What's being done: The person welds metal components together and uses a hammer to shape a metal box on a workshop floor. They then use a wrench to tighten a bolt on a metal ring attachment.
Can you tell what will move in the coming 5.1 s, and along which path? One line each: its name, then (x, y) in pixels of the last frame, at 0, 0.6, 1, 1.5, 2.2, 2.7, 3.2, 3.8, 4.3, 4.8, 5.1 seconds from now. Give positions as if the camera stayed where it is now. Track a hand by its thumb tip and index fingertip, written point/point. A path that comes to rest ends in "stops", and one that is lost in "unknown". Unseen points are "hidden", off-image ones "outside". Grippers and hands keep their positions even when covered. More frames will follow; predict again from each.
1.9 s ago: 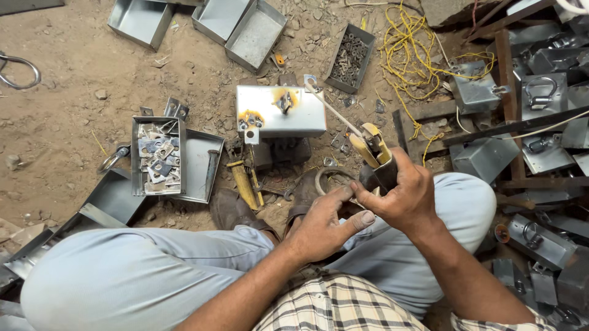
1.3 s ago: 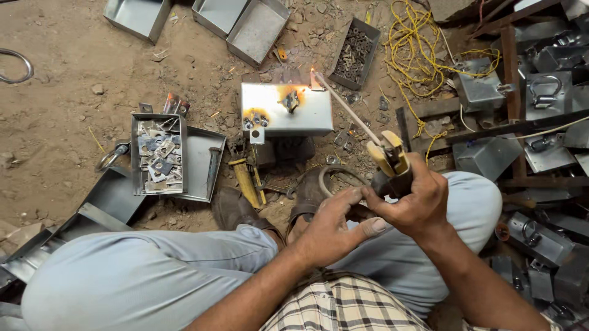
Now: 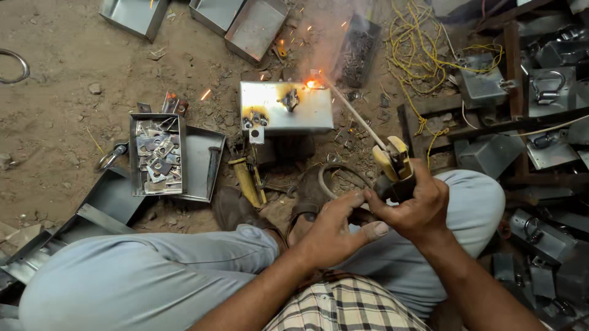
yellow and black welding electrode holder: (397, 172) (394, 175) (393, 173) (394, 173) (421, 133) (372, 140) (358, 146) stops
metal box with welded tabs: (286, 107) (286, 107) (286, 107) (286, 107) (286, 107) (286, 107) (286, 107) (286, 107) (286, 107) (287, 105) (289, 121)
left hand: (384, 231)/(378, 203) (385, 231)/(380, 207) (385, 230)/(380, 206) (384, 231)/(379, 206) (388, 247)/(390, 214) (406, 289)/(404, 264) outside outside (203, 90)/(205, 94) (198, 85)/(204, 87) (176, 75)/(186, 77)
right hand: (366, 191)/(392, 168) (366, 196)/(392, 175) (365, 194)/(388, 177) (365, 193)/(389, 174) (418, 133)/(416, 134) (376, 121)/(372, 130) (365, 127)/(356, 130) (364, 106)/(374, 101) (340, 98)/(317, 104) (333, 102)/(319, 103) (307, 127)/(302, 118)

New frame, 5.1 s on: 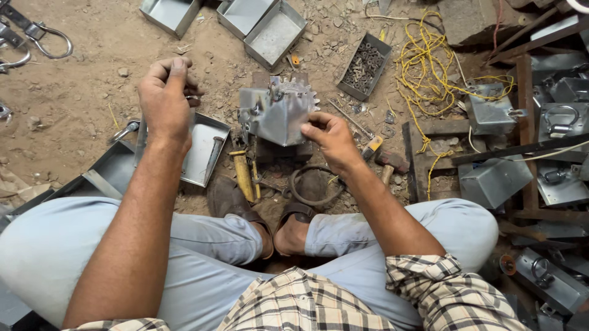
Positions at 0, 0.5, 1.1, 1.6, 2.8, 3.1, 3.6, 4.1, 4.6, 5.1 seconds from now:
metal box with welded tabs: (278, 115) (268, 174) (333, 136) (518, 252) hidden hidden hidden hidden hidden hidden
galvanized metal box cover: (495, 181) (495, 181) (495, 181) (495, 181) (495, 181) (495, 181) (519, 171) (523, 189) (493, 207) (445, 179)
left hand: (179, 60)/(190, 63) (166, 53)/(178, 55) (167, 58)/(179, 59) (174, 83)/(183, 85) (193, 99)/(194, 99) (164, 106)/(169, 105) (202, 120)/(204, 116) (224, 123)/(223, 117) (257, 141)/(256, 131) (254, 142)/(252, 136)
right hand: (303, 128)/(301, 119) (286, 173)/(280, 160) (381, 129)/(369, 113) (559, 267)/(549, 250) outside (540, 243)/(551, 236) (485, 166)/(535, 177) (514, 187)/(533, 198) (487, 226)/(521, 212) (453, 193)/(471, 175)

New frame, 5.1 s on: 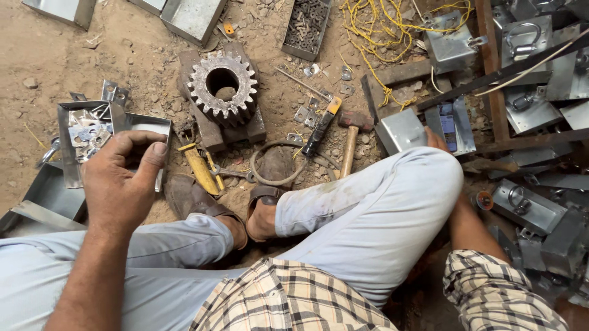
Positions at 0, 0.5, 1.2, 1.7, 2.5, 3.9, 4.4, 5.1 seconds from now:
galvanized metal box cover: (403, 132) (403, 126) (409, 129) (409, 129) (409, 129) (405, 127) (471, 144) (467, 111)
left hand: (162, 145)/(160, 138) (167, 145)/(165, 136) (159, 134)/(156, 127) (163, 132)/(159, 126) (161, 136)/(157, 129) (166, 137)/(165, 129) (164, 143)/(162, 134) (160, 144)/(158, 137)
right hand: (411, 145)/(425, 123) (405, 143)/(417, 126) (466, 117)/(463, 100) (464, 117)/(462, 102) (463, 121)/(463, 105) (404, 148)/(419, 127) (457, 166)/(496, 143) (448, 106)/(497, 105)

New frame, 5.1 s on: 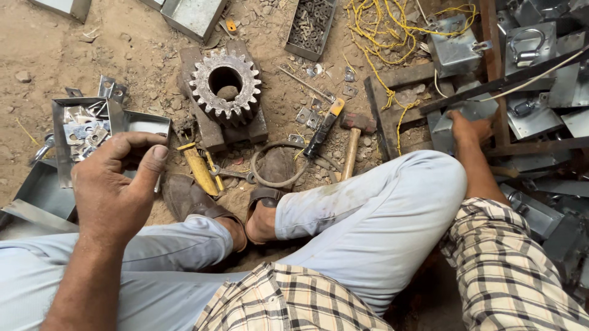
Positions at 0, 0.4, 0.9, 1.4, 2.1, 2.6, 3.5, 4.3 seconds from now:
galvanized metal box cover: (467, 120) (472, 116) (470, 124) (465, 127) (446, 136) stops
left hand: (162, 150)/(160, 142) (167, 153)/(165, 144) (168, 157)/(166, 149) (157, 160)/(154, 151) outside (63, 120)/(52, 114) (55, 142)/(46, 133) (9, 181)/outside
right hand: (449, 114)/(497, 114) (446, 115)/(501, 113) (446, 129)/(495, 111) (460, 119)/(515, 109) (306, 179)/(291, 115) (218, 222)/(183, 193) (231, 219)/(212, 185) (236, 218)/(215, 186)

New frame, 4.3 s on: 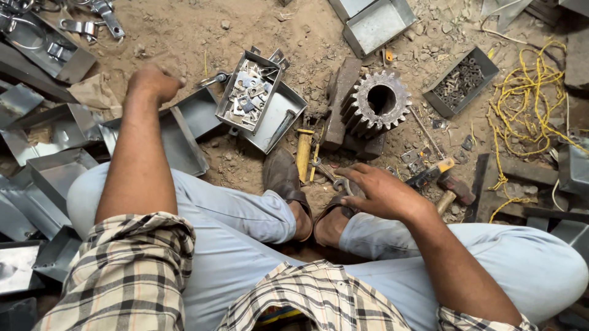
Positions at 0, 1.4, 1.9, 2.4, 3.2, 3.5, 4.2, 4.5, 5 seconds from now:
open sheet metal box: (64, 179) (143, 186) hidden hidden (395, 66) (393, 68) (409, 69) (411, 68) (413, 65)
wooden-handled hammer: (450, 196) (450, 196) (450, 196) (450, 196) (446, 194) (471, 181) (489, 119) (520, 119) (490, 116)
left hand: (186, 83)/(172, 80) (128, 187)/(96, 185) unknown
right hand: (344, 204)/(337, 169) (348, 207)/(343, 173) (512, 132)/(530, 113) (456, 183)/(468, 184) (434, 191)/(454, 197) (461, 175)/(462, 188) (484, 119)/(469, 134) (524, 118)/(481, 144) (486, 112)/(464, 140)

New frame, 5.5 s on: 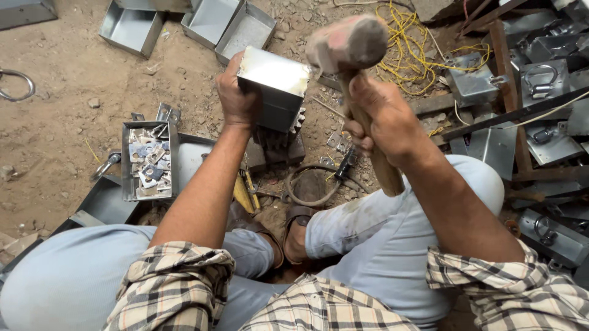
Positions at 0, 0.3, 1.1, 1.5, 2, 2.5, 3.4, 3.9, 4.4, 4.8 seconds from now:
wooden-handled hammer: (359, 85) (352, 97) (358, 79) (354, 74) (344, 89) (350, 90) (359, 95) (349, 90) (351, 80) (357, 85)
right hand: (358, 82)/(347, 114) (345, 88)/(342, 119) (355, 73)/(344, 109) (355, 66)/(343, 98) (341, 76)/(335, 107) (345, 82)/(340, 112) (354, 91)/(342, 122) (344, 79)/(336, 109) (344, 66)/(338, 100) (351, 71)/(343, 104)

